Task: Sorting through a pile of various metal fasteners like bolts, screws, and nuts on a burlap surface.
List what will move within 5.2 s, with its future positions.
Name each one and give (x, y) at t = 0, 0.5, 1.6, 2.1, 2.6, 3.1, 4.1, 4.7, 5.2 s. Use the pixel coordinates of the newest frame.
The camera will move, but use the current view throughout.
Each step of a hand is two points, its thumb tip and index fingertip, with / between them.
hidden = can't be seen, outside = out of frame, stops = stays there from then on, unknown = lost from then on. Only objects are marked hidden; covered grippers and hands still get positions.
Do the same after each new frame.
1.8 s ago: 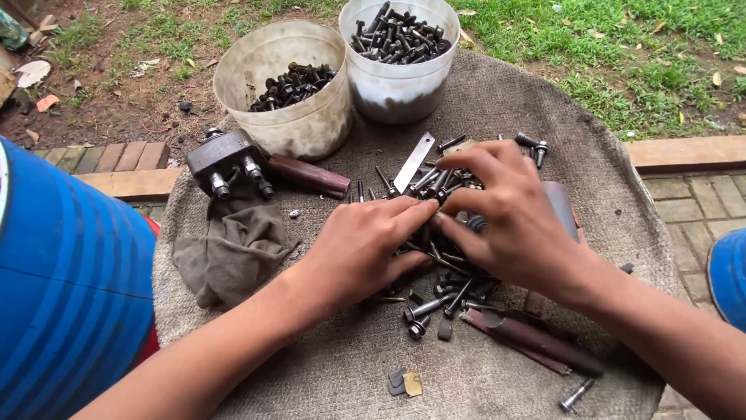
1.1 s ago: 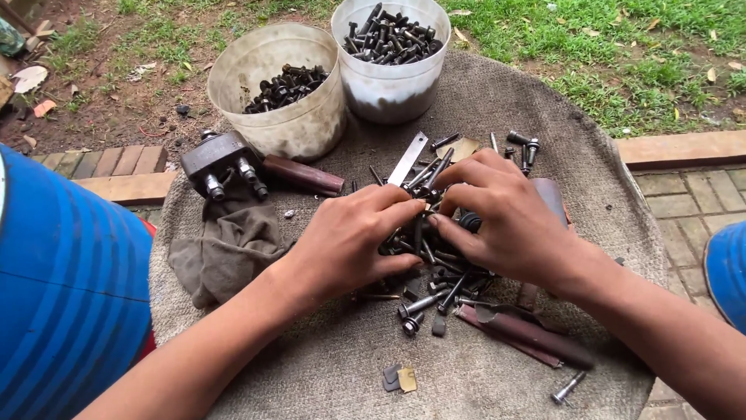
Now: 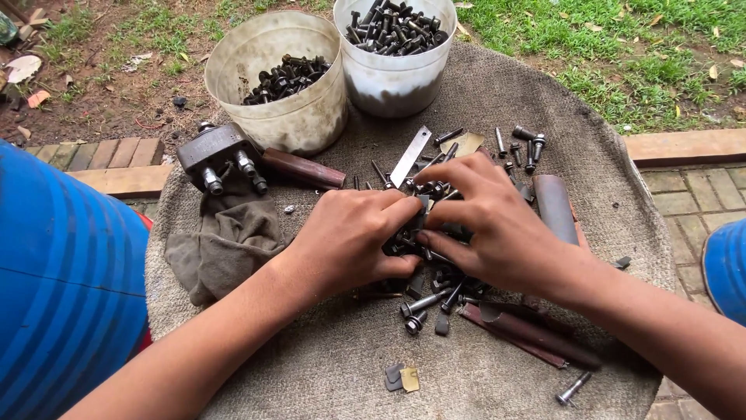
left hand: (413, 254)/(404, 218) (412, 249)/(413, 203) (416, 256)/(402, 214) (419, 258)/(403, 216) (419, 258)/(404, 218) (420, 259)/(403, 220) (426, 262)/(404, 219) (419, 260)/(406, 217) (419, 260)/(418, 205)
right hand: (418, 240)/(425, 229) (426, 228)/(440, 223) (420, 241)/(430, 236) (422, 237)/(431, 233) (420, 233)/(436, 238) (419, 234)/(433, 239) (426, 220)/(443, 229) (420, 239)/(433, 239) (420, 233)/(430, 231)

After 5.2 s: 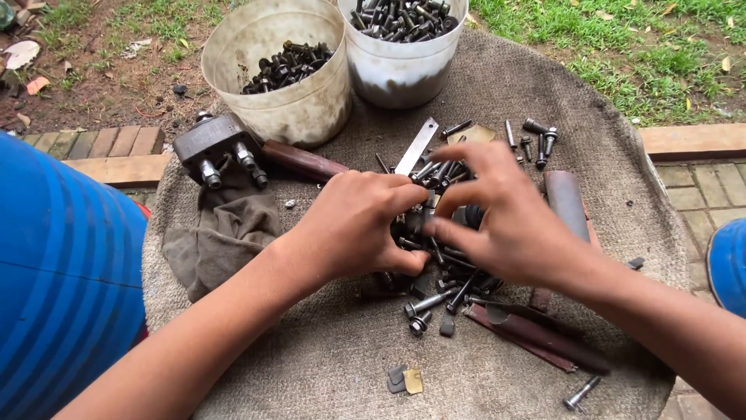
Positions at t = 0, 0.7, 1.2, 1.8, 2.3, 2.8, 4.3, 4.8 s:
left hand: (424, 258)/(424, 201) (424, 256)/(418, 205) (425, 256)/(418, 205) (420, 256)/(421, 203) (417, 255)/(429, 200) (419, 255)/(423, 203) (421, 260)/(422, 204) (420, 255)/(408, 215)
right hand: (426, 230)/(437, 229) (433, 212)/(444, 212) (432, 212)/(443, 212) (424, 239)/(435, 237) (441, 211)/(449, 210) (425, 231)/(434, 224) (424, 234)/(424, 221) (425, 238)/(429, 231)

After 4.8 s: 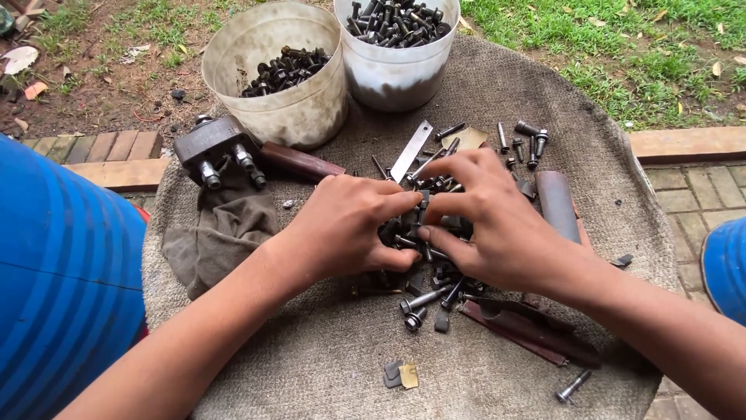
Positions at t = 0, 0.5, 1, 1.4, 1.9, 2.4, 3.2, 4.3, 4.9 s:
left hand: (416, 254)/(403, 215) (415, 254)/(425, 203) (413, 253)/(423, 199) (415, 256)/(428, 203) (415, 257)/(424, 197) (417, 262)/(435, 199) (419, 257)/(427, 204) stops
right hand: (419, 236)/(424, 230) (438, 201)/(457, 211) (440, 204)/(425, 193) (424, 207)/(433, 211) (441, 202)/(435, 183) (431, 216)/(421, 204) (429, 217)/(426, 209) (438, 210)/(454, 193) (437, 212)/(457, 211)

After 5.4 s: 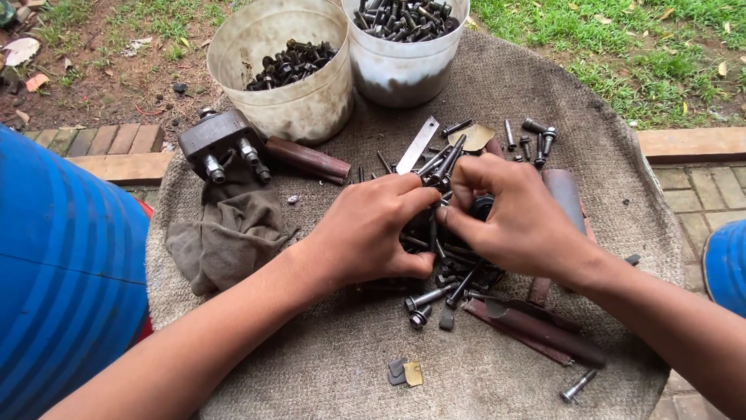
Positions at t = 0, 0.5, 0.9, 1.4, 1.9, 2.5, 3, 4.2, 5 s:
dark socket-head bolt: (432, 228) (434, 222) (432, 224) (430, 213) (431, 213) (431, 214) (430, 221) (446, 214) (447, 217)
left hand: (429, 259)/(434, 202) (429, 257)/(435, 198) (431, 256)/(435, 201) (428, 257)/(431, 199) (424, 257)/(431, 198) (427, 260)/(434, 193) (426, 257)/(433, 194) (453, 237)/(453, 190) (449, 239)/(453, 192)
right hand: (445, 209)/(474, 212) (449, 209)/(447, 200) (437, 209)/(434, 202) (429, 228)/(429, 228) (430, 244)/(429, 242) (439, 241)/(432, 234) (454, 210)/(453, 185) (439, 245)/(460, 241) (439, 248)/(465, 242)

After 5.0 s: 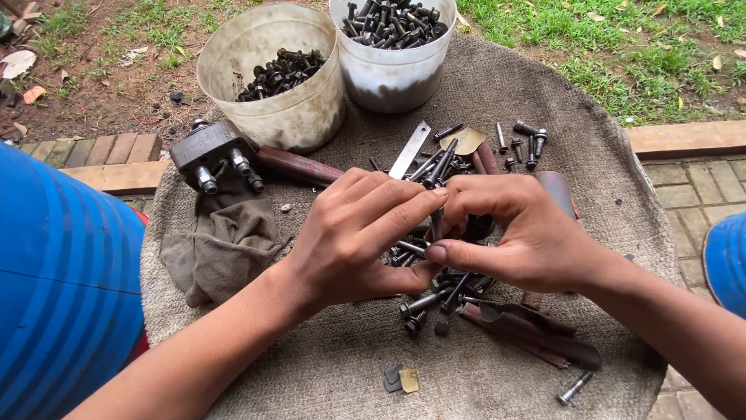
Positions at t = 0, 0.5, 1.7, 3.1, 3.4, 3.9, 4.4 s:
dark socket-head bolt: (437, 222) (436, 203) (412, 223) (421, 226) (420, 229) (417, 228) (413, 234)
left hand: (439, 243)/(441, 197) (443, 250)/(436, 193) (415, 236)/(423, 213) (412, 234)/(421, 222) (410, 236)/(419, 223) (406, 235)/(416, 217) (408, 234)/(410, 219)
right hand: (430, 252)/(456, 246) (424, 243)/(441, 238) (422, 221)/(422, 210) (428, 229)/(441, 228) (430, 248)/(441, 239) (429, 234)/(445, 230) (440, 218)/(456, 210)

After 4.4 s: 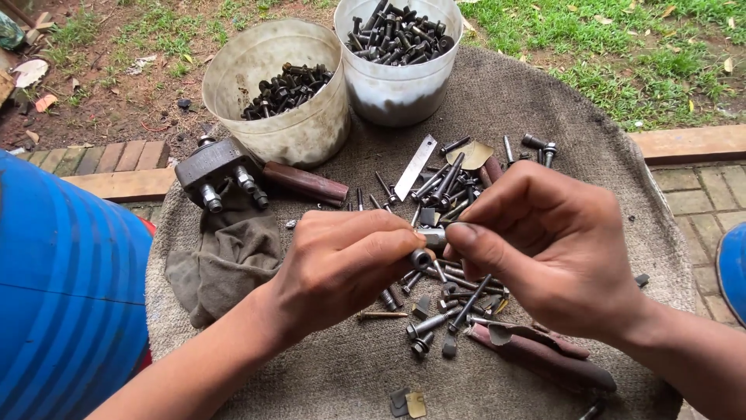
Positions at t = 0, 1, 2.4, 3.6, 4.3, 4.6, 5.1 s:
dark socket-head bolt: (421, 258) (428, 261) (421, 275) (424, 283) (426, 288) (426, 292) (423, 295)
small sandpaper scrap: hidden (439, 266) (430, 284) (429, 298) (435, 294) (435, 292) (429, 307)
left hand: (416, 259)/(418, 242) (422, 271)/(431, 254) (417, 292)/(414, 286) (418, 299)/(418, 295) (418, 301)/(406, 303) (414, 305)/(405, 307) (414, 306)/(406, 314)
right hand: (449, 241)/(465, 233) (443, 271)/(448, 269) (467, 313)/(436, 293) (460, 337)/(434, 316) (496, 331)/(449, 312) (494, 346)/(441, 324) (483, 322)/(438, 315)

